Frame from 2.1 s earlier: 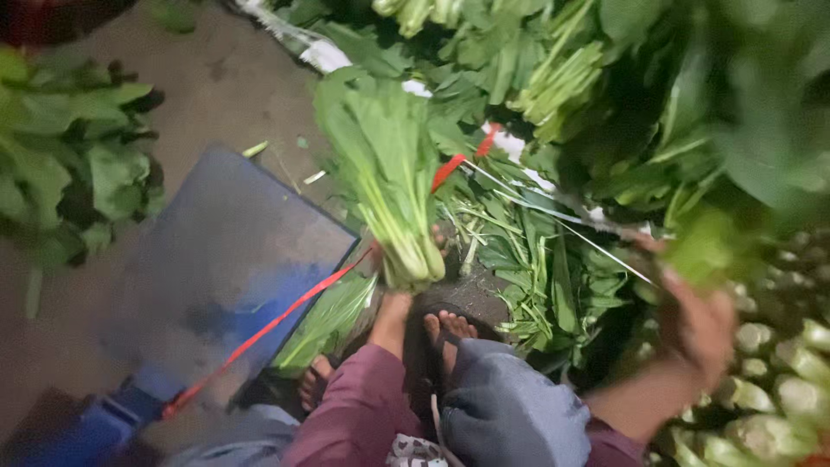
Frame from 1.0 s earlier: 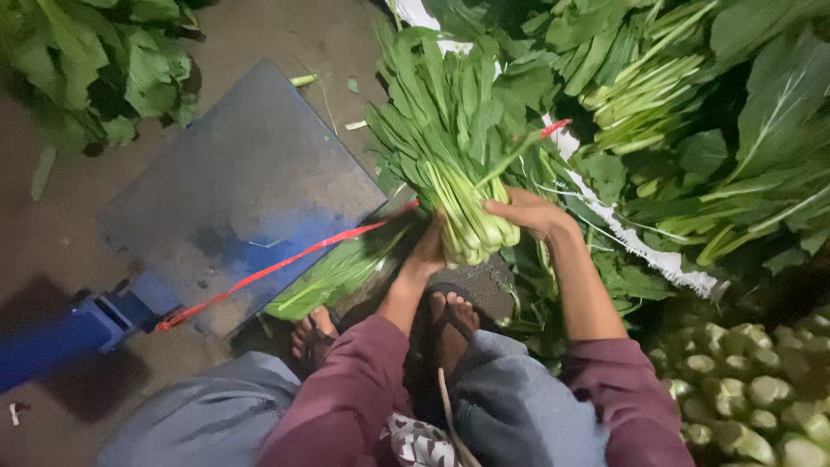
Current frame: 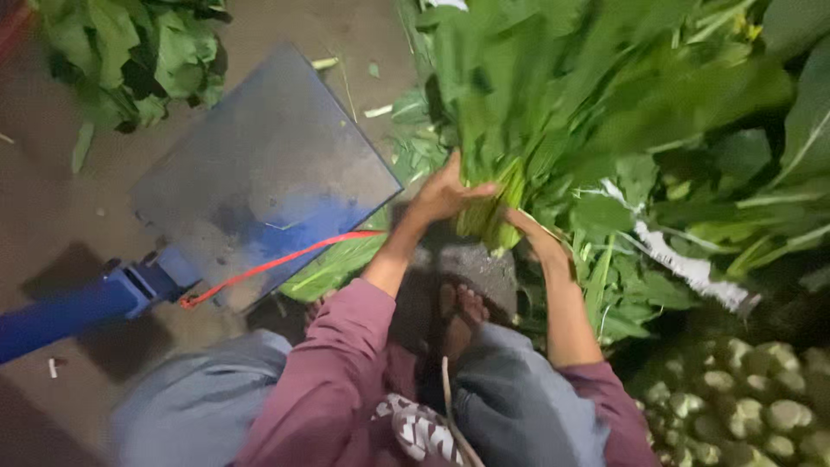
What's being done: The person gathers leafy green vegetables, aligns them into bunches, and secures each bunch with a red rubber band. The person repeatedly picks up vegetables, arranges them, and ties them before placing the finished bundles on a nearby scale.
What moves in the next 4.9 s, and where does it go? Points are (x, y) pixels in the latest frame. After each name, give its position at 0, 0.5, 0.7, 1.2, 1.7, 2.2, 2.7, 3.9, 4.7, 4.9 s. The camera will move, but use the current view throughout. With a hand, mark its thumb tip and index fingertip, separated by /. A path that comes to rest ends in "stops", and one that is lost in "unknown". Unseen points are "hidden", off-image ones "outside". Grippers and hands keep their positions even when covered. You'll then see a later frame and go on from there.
bunch of leafy greens with a yellow flower: (558, 117) (412, 132) (303, 131) (221, 189) (208, 181) (209, 192) (231, 198) (237, 186) stops
bunch of leafy greens: (685, 95) (685, 95) (685, 95) (685, 95) (685, 95) (685, 95) (685, 95) (755, 37) (500, 129) (478, 143)
left hand: (494, 187)/(469, 156) (408, 159)/(388, 128) (291, 229)/(262, 191) (253, 244)/(246, 245) (241, 238)/(218, 217) (284, 219)/(293, 199) (334, 198)/(343, 173) (618, 73)/(608, 78) (486, 212)/(496, 204) (474, 207)/(482, 199)
right hand: (514, 198)/(501, 194) (480, 176)/(462, 168) (389, 232)/(377, 223) (274, 222)/(286, 220) (291, 208)/(299, 209) (340, 231)/(340, 264) (588, 224)/(577, 209) (667, 96)/(661, 87) (547, 207)/(537, 205) (596, 218)/(590, 221)

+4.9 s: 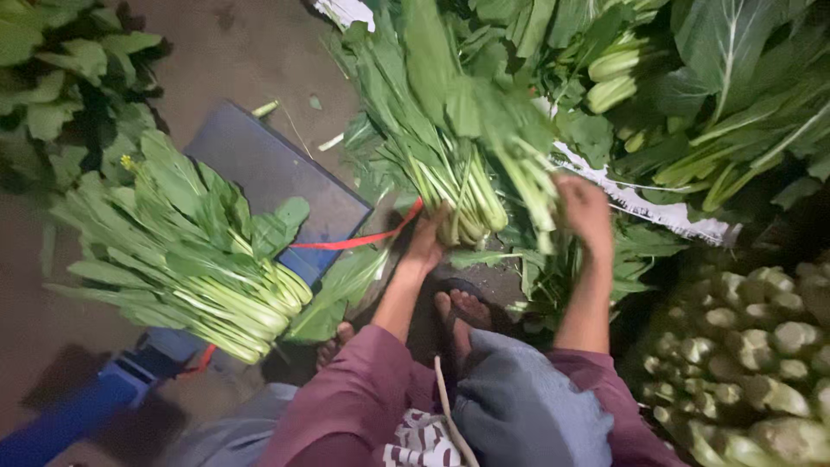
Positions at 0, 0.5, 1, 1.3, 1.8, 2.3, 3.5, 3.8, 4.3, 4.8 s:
bunch of leafy greens: (428, 143) (423, 138) (386, 144) (377, 149) (375, 172) (382, 164) (354, 159) (372, 138) (371, 147) (378, 163)
small handful of green stalks: hidden hidden (465, 143) (460, 135) (426, 138) hidden hidden hidden hidden hidden
small handful of green stalks: hidden hidden hidden hidden hidden (455, 145) (451, 179) (446, 154) (534, 154) (483, 107)
left hand: (443, 204)/(450, 195) (440, 212)/(441, 198) (396, 209)/(427, 201) (387, 216)/(418, 196) (413, 228)/(418, 197) (373, 236)/(419, 207) (309, 275)/(399, 210) (332, 214)/(414, 165) (354, 233)/(419, 192) (369, 236)/(429, 201)
right hand: (560, 184)/(556, 189) (499, 192)/(508, 188) (593, 207)/(605, 196) (488, 216)/(496, 189) (464, 230)/(478, 192) (477, 219)/(466, 209) (472, 288)/(476, 280) (459, 228)/(470, 205) (559, 238)/(532, 213) (460, 214)/(463, 191)

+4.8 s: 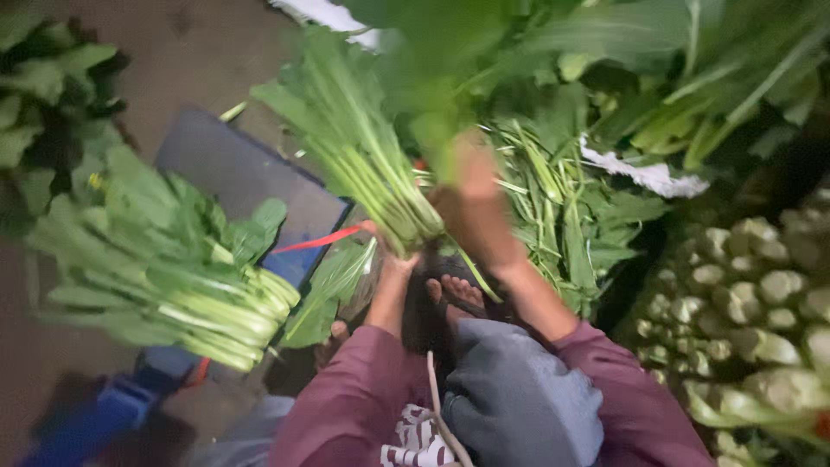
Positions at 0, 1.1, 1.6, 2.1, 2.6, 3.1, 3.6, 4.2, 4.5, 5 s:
bunch of leafy greens: (357, 149) (363, 145) (369, 111) (419, 125) (397, 125) (386, 125) (384, 134) (475, 172) (451, 89) (365, 69)
left hand: (356, 225)/(414, 183) (370, 215)/(406, 185) (411, 183)/(430, 182) (414, 184)/(434, 182) (408, 191)/(422, 182) (380, 201)/(400, 179) (397, 185)/(432, 176) (428, 241)/(405, 220) (451, 172)/(423, 173) (348, 149)/(309, 136)
right hand: (443, 190)/(444, 167) (756, 115)/(766, 91) (412, 196)/(409, 147) (454, 178)/(445, 175) (444, 199)/(439, 170) (425, 183)/(403, 170) (412, 176)/(423, 165) (467, 225)/(468, 199) (458, 189)/(456, 174) (381, 177)/(366, 140)

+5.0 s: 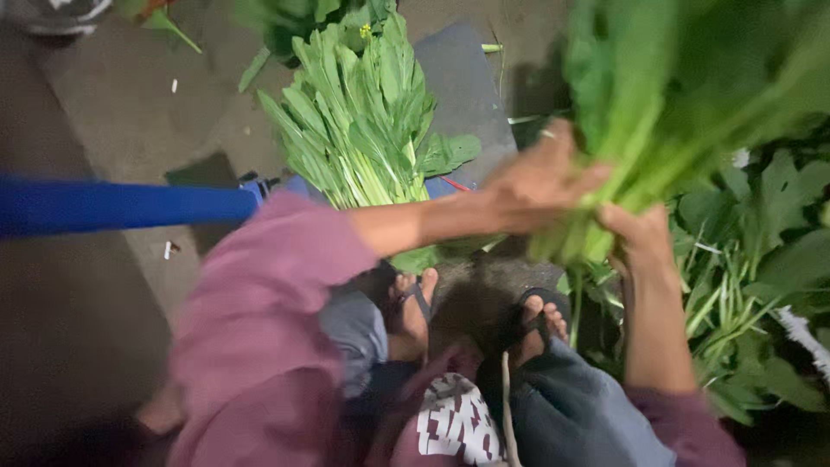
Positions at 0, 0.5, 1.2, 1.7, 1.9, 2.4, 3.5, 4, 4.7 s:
bunch of leafy greens: (661, 110) (409, 119) (403, 124) (412, 129) (411, 125) (410, 131) (421, 120) stops
red plastic tie strip: (456, 185) (456, 185) (456, 185) (456, 185) (456, 185) (456, 185) (530, 142) (492, 126) (492, 126)
pile of loose leaf trimmings: (726, 298) (726, 298) (726, 298) (726, 298) (726, 298) (726, 298) (702, 370) (729, 379) (729, 379)
left hand: (603, 171)/(557, 132) (417, 182)/(387, 192) (453, 168)/(469, 149) (449, 173)/(463, 160) (444, 182)/(459, 171) (442, 187)/(457, 170) (506, 140)/(496, 113) (756, 281)/(767, 271) outside/(819, 270)
right hand: (597, 212)/(602, 169) (424, 197)/(425, 177) (469, 235)/(472, 220) (468, 264)/(476, 263) (521, 222)/(525, 219) (599, 189)/(596, 176) (624, 395)/(679, 402) outside outside

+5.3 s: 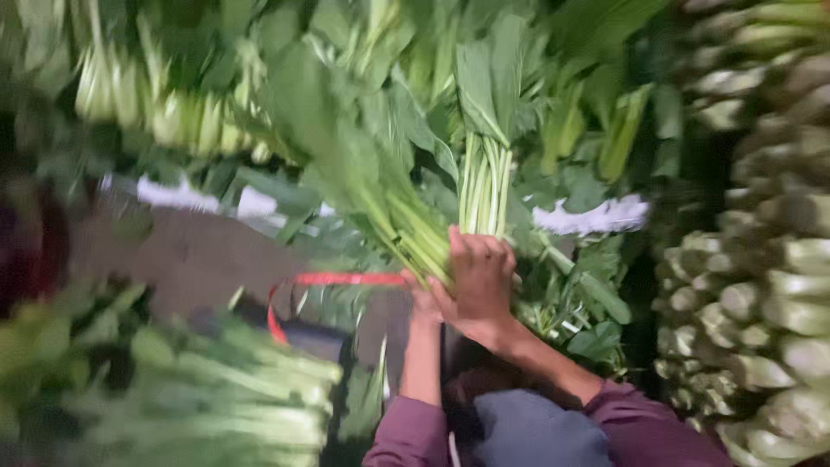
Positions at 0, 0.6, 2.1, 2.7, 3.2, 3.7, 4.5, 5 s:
bunch of broad-leaved greens: (396, 188) (342, 274) (285, 283) (268, 321) (266, 316) (223, 340) (242, 332) (217, 335)
left hand: (404, 271)/(433, 236) (394, 309)/(403, 319) (408, 286)/(425, 270) (376, 321)/(376, 283) (345, 307)/(363, 286) (374, 313)/(383, 271) (385, 348)/(394, 298) (324, 334)/(326, 285)
right hand: (440, 281)/(460, 237) (459, 251)/(470, 234) (426, 289)/(425, 276) (466, 297)/(462, 275) (556, 263)/(553, 250) (429, 335)/(424, 262) (432, 291)/(425, 286) (482, 276)/(484, 254)

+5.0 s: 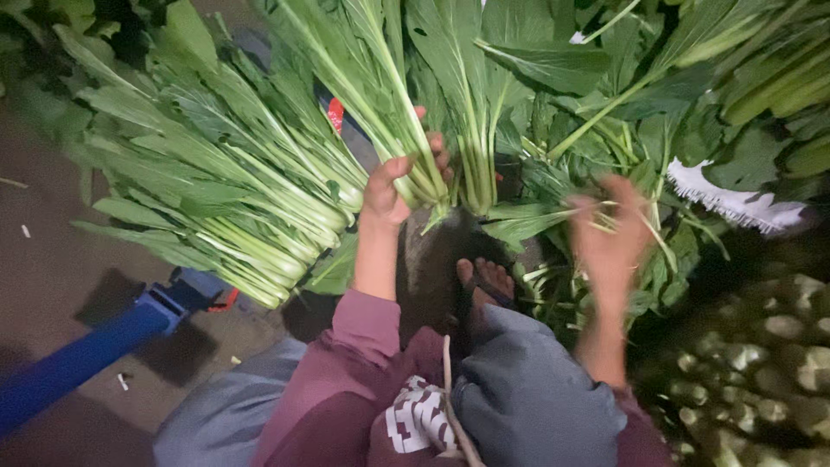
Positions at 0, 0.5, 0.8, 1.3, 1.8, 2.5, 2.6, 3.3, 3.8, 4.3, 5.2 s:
bunch of broad-leaved greens: (370, 97) (415, 94) (479, 98) (455, 86) (437, 71) (398, 69) (403, 66) (465, 96) (465, 87) (445, 39) (213, 180)
thick-stemmed leafy green plant: (469, 110) (561, 96) hidden hidden hidden hidden hidden hidden hidden hidden hidden
left hand: (401, 165)/(422, 111) (427, 187)/(465, 157) (490, 184)/(513, 161) (472, 162)/(513, 126) (415, 87)/(443, 43) (384, 126)/(409, 90) (390, 130)/(416, 94) (475, 182)/(491, 167) (471, 180)/(487, 173) (418, 87)/(420, 67) (272, 235)/(227, 222)
right hand: (579, 205)/(599, 184) (543, 201)/(571, 148) (558, 187)/(552, 165) (522, 216)/(545, 179) (487, 200)/(495, 180) (469, 208)/(487, 186) (463, 204)/(480, 186) (518, 180)/(501, 167) (513, 167)/(509, 155) (437, 151)/(448, 80) (287, 232)/(283, 196)

